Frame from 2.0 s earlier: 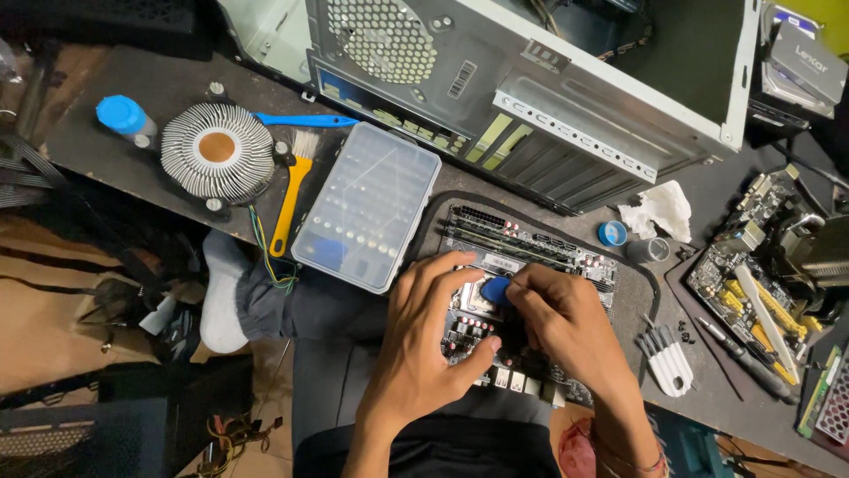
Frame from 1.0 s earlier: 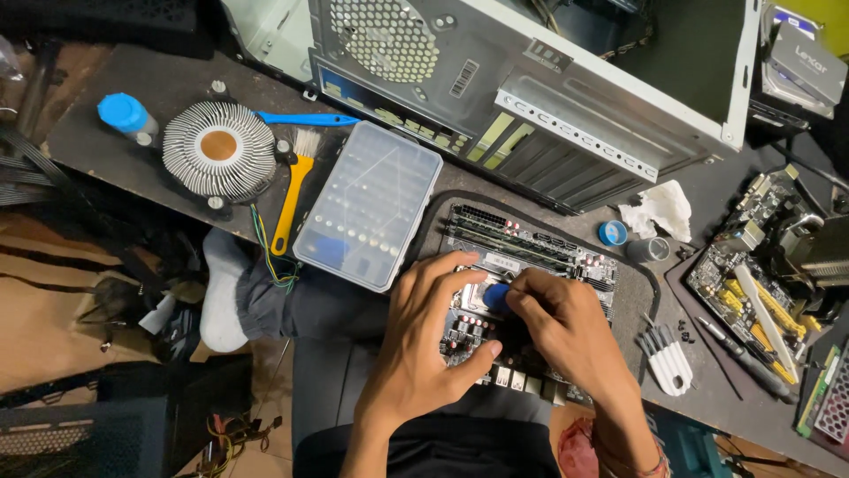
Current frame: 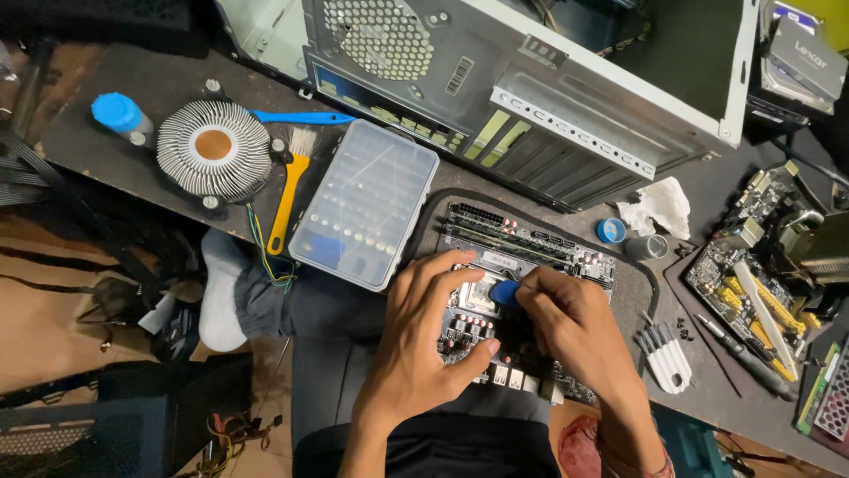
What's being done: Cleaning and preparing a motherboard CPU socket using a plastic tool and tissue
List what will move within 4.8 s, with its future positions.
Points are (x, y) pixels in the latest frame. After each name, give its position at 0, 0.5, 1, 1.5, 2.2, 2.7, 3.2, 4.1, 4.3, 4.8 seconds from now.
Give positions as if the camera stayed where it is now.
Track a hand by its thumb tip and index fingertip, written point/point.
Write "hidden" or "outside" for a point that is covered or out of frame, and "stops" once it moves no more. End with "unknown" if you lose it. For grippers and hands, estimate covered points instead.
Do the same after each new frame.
right hand: (525, 293)/(533, 317) (521, 297)/(530, 326) (515, 294)/(528, 326) (512, 293)/(519, 320) (509, 282)/(514, 308) (507, 289)/(515, 313) (515, 282)/(514, 306) (524, 299)/(532, 325) (528, 291)/(526, 316) (524, 288)/(526, 315)

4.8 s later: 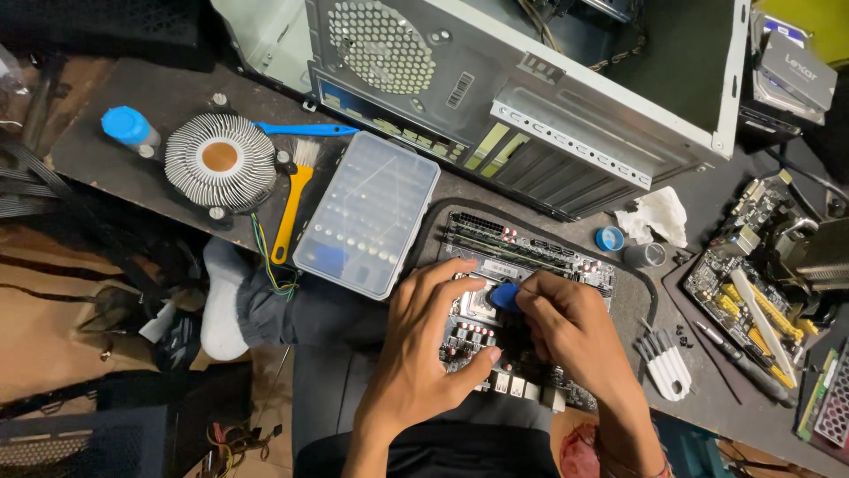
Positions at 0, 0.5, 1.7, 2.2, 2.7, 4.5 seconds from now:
blue plastic pick: (505, 296) (503, 301) (529, 305) (518, 305) (506, 294) (516, 298)
right hand: (525, 295)/(527, 323) (518, 299)/(529, 327) (547, 310)/(547, 331) (538, 311)/(538, 328) (523, 298)/(527, 312) (540, 301)/(544, 320)

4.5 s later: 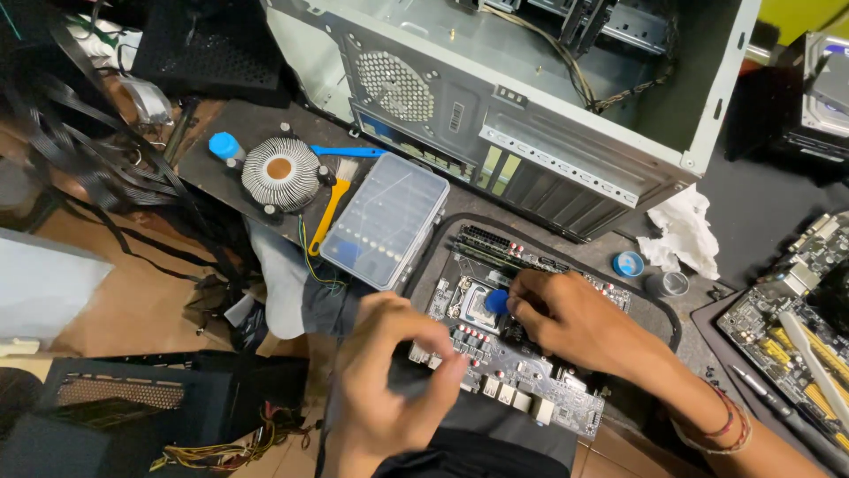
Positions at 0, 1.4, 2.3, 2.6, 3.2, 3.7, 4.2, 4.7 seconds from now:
left hand: (450, 366)/(447, 359) (464, 319)/(465, 292) (458, 342)/(457, 292) (457, 343)/(457, 293) stops
right hand: (520, 308)/(522, 326) (523, 305)/(523, 328) (515, 301)/(525, 323) (517, 298)/(524, 322) (512, 306)/(535, 330) (522, 304)/(540, 323) (515, 307)/(523, 322) (505, 303)/(514, 320)

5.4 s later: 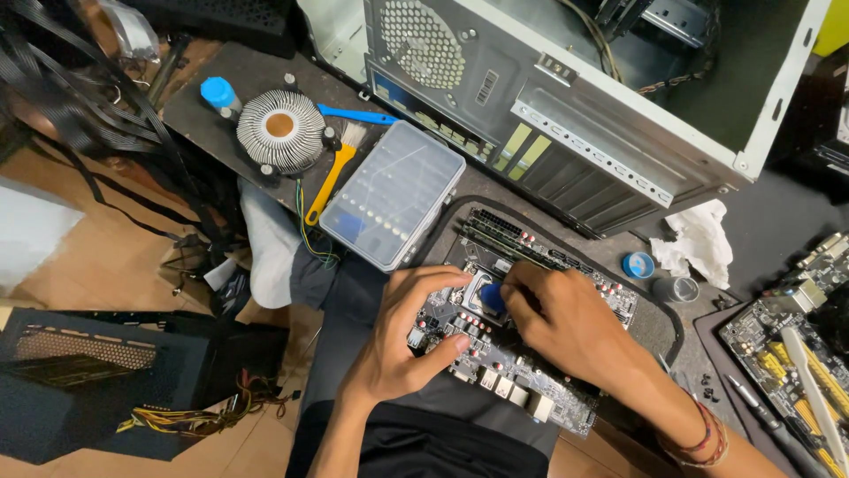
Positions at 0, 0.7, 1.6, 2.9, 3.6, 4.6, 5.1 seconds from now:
right hand: (511, 295)/(517, 312) (511, 294)/(512, 310) (518, 298)/(525, 311) (522, 293)/(534, 310) (513, 287)/(520, 303) (511, 299)/(513, 311) (520, 300)/(541, 319)

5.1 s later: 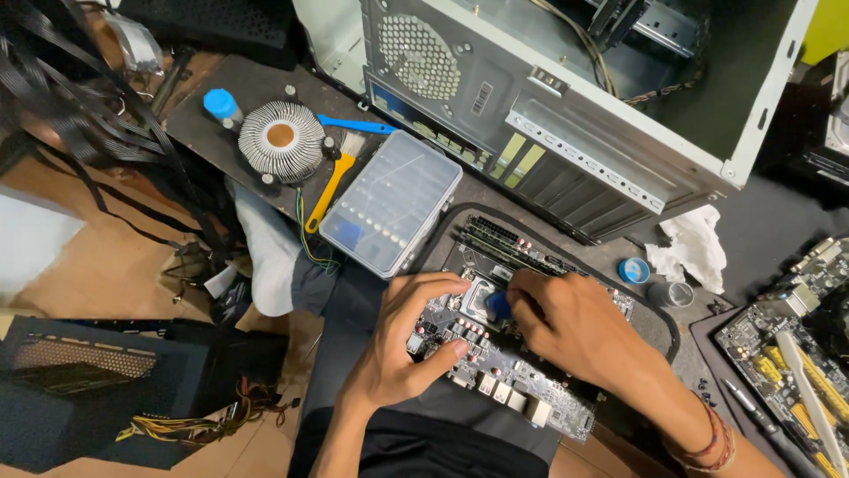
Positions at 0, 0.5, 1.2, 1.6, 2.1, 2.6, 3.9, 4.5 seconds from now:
right hand: (518, 306)/(539, 324) (520, 301)/(537, 318) (523, 302)/(536, 327) (525, 298)/(532, 318) (524, 301)/(534, 321) (535, 307)/(532, 321) (523, 298)/(533, 317) (519, 298)/(518, 312)

